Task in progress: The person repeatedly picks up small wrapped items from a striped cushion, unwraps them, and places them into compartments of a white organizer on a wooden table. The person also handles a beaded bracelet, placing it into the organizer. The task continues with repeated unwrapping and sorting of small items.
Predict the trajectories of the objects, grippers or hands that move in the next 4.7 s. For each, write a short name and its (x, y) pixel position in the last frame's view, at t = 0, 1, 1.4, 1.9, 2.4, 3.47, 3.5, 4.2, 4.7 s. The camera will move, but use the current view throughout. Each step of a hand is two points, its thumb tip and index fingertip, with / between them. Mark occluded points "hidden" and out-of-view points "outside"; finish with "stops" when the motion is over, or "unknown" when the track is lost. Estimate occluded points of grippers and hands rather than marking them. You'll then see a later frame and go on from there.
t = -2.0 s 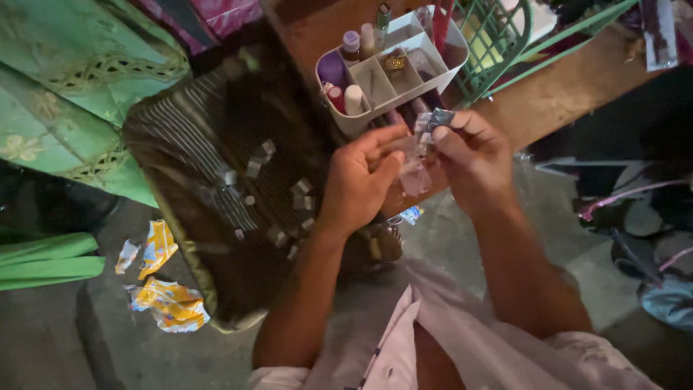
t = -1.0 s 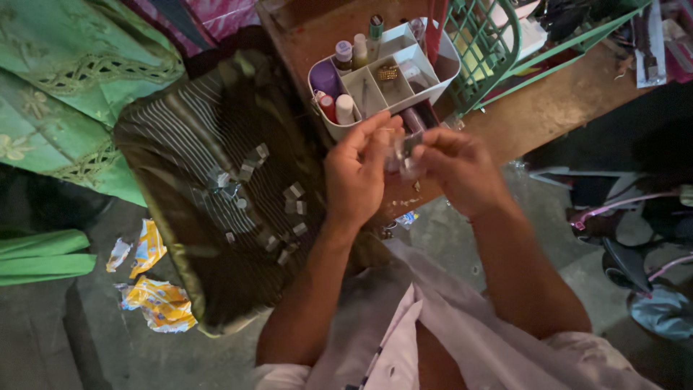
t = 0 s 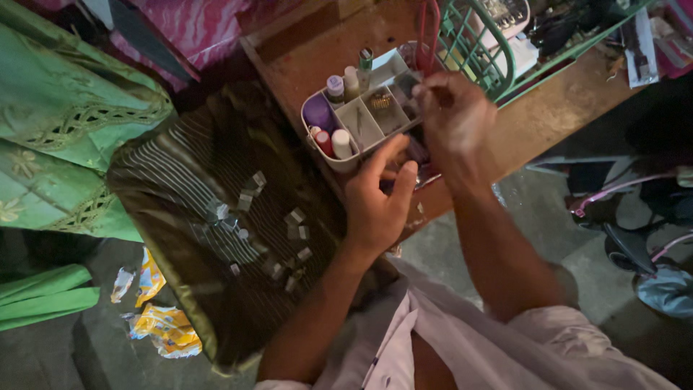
small clear plastic packets: (408, 89) (355, 105) hidden hidden hidden hidden hidden hidden hidden
small clear wrapped packet: (252, 190) (252, 190) (252, 190) (260, 179) (231, 200) (282, 223) (282, 223) (235, 215) (257, 208)
small clear wrapped packet: (220, 212) (220, 212) (220, 212) (219, 211) (219, 209) (285, 225) (285, 225) (240, 218) (260, 212)
left hand: (412, 163)/(403, 135) (216, 208)/(213, 198) (226, 210)/(228, 203) (223, 204)/(227, 203) (220, 217)/(224, 216) (268, 181)/(267, 185) (268, 181)/(268, 184) (230, 217)/(237, 210) (226, 212)/(231, 212)
right hand: (423, 91)/(432, 85) (263, 239)/(253, 231) (253, 213)/(252, 208) (257, 196)/(264, 195) (240, 208)/(238, 205) (286, 221)/(284, 215) (287, 221)/(285, 215) (251, 213)/(250, 207) (261, 209)/(259, 199)

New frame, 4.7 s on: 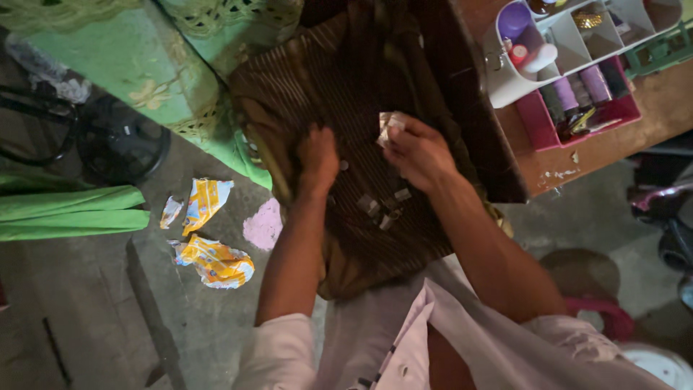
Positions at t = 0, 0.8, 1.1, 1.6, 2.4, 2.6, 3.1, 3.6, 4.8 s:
small clear wrapped packet: (389, 127) (405, 131) (435, 132) (601, 58) hidden hidden hidden outside outside
small clear wrapped packet: (386, 133) (401, 137) (430, 135) (595, 67) hidden hidden hidden hidden hidden
small clear wrapped packet: (402, 195) (402, 195) (402, 195) (402, 195) (402, 195) (402, 195) (402, 195) hidden (392, 132)
left hand: (327, 137)/(329, 139) (393, 136)/(398, 126) (432, 142)/(432, 128) (591, 85)/(572, 50) (579, 21)/outside (584, 19)/(595, 1) (589, 16)/outside (582, 21)/outside (365, 178)/(356, 174)
right hand: (394, 129)/(389, 119) (408, 133)/(402, 121) (435, 141)/(430, 135) (602, 79)/(606, 70) (611, 1)/outside outside (615, 10)/outside (632, 26)/(625, 7) (395, 166)/(394, 164)

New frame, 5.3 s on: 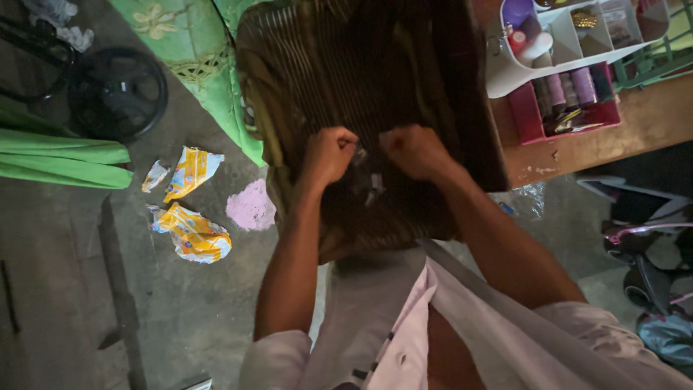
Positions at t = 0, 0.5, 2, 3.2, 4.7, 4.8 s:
small clear wrapped packet: (387, 140) (385, 142) (477, 117) (593, 73) (643, 37) (643, 29)
small clear wrapped packet: (357, 155) hidden hidden (613, 76) hidden hidden
left hand: (354, 143)/(356, 137) (358, 174)/(364, 172) (377, 166)/(375, 166) (603, 88)/(589, 88) (620, 66)/(625, 41) (614, 67)/(625, 37)
right hand: (384, 144)/(389, 147) (391, 140)/(387, 142) (489, 126)/(497, 109) (633, 71)/(628, 67) (663, 48)/(660, 43) (662, 41)/(661, 37)

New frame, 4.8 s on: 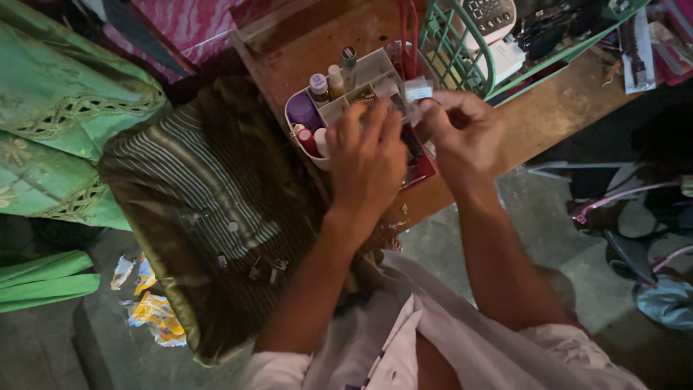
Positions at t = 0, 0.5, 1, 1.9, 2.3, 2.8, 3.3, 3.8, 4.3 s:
small clear wrapped packet: (418, 93) (397, 89) (390, 93) (352, 106) hidden hidden hidden hidden hidden
small clear wrapped packet: (276, 272) (276, 272) (276, 272) (276, 272) (276, 272) (276, 272) (267, 259) (256, 244) (321, 216)
left hand: (394, 138)/(393, 112) (390, 134)/(392, 123) (383, 134)/(389, 122) (210, 244)/(212, 233) (259, 249)/(263, 249) (235, 235)/(231, 233) (224, 237)/(230, 231) (245, 245)/(240, 232) (284, 237)/(277, 219)
right hand: (428, 105)/(428, 101) (410, 90)/(414, 83) (400, 99)/(403, 95) (242, 261)/(234, 253) (273, 253)/(278, 247) (276, 260)/(277, 256) (278, 267)/(284, 258) (262, 240)/(262, 229) (339, 208)/(339, 202)

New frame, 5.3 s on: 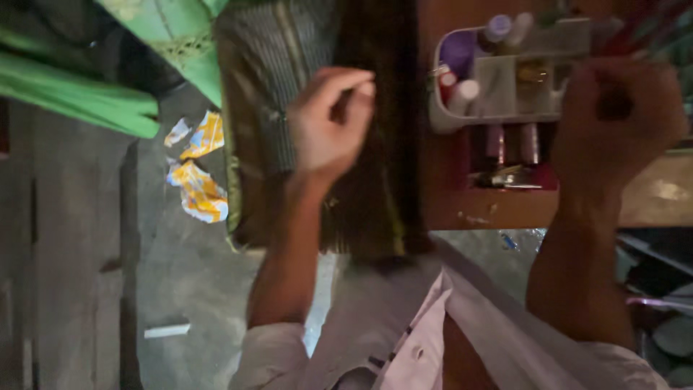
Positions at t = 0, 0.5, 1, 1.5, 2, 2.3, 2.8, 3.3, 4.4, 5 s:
dark beaded bracelet: hidden hidden hidden hidden hidden hidden hidden hidden (377, 184) (355, 188)
left hand: (364, 88)/(362, 77) (297, 137)/(305, 140) (311, 138)/(317, 138) (303, 131)/(307, 131) (306, 110)/(308, 118) (309, 124)/(309, 119) (307, 136)/(301, 132) (340, 175)/(334, 166) (332, 178)/(326, 169) (357, 206)/(357, 185)
right hand: (593, 86)/(582, 80) (321, 162)/(317, 155) (329, 147)/(330, 145) (319, 182)/(319, 181) (312, 190)/(318, 190) (323, 201)/(326, 194) (332, 207)/(337, 204) (360, 159)/(336, 161) (399, 159)/(374, 167) (392, 159)/(368, 161)

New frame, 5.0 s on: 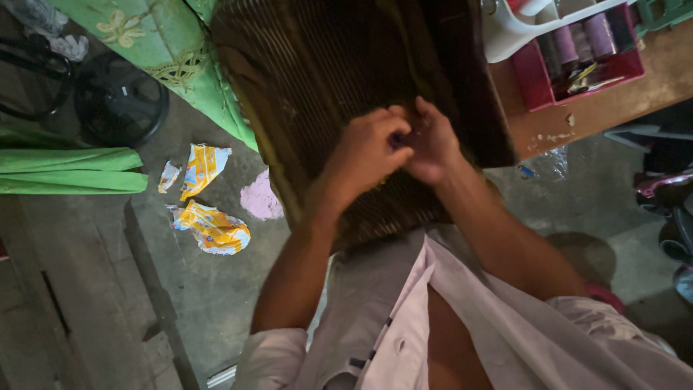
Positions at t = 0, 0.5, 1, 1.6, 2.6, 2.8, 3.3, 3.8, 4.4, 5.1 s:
dark beaded bracelet: (400, 140) (415, 131) (414, 129) (391, 156) (416, 125) (452, 115) (507, 88) (511, 77) (515, 74) (538, 79)
left hand: (416, 151)/(409, 129) (381, 180)/(380, 180) (386, 177)/(394, 168) (355, 116)/(389, 117) (397, 96)/(414, 102) (428, 76)/(444, 83) (492, 47)/(508, 58) (505, 38)/(517, 51) (509, 36)/(524, 48) (512, 46)/(555, 30)
right hand: (421, 101)/(398, 111) (435, 93)/(409, 104) (433, 91)/(404, 107) (394, 128)/(378, 138) (465, 107)/(439, 107) (536, 79)/(507, 87) outside outside outside outside

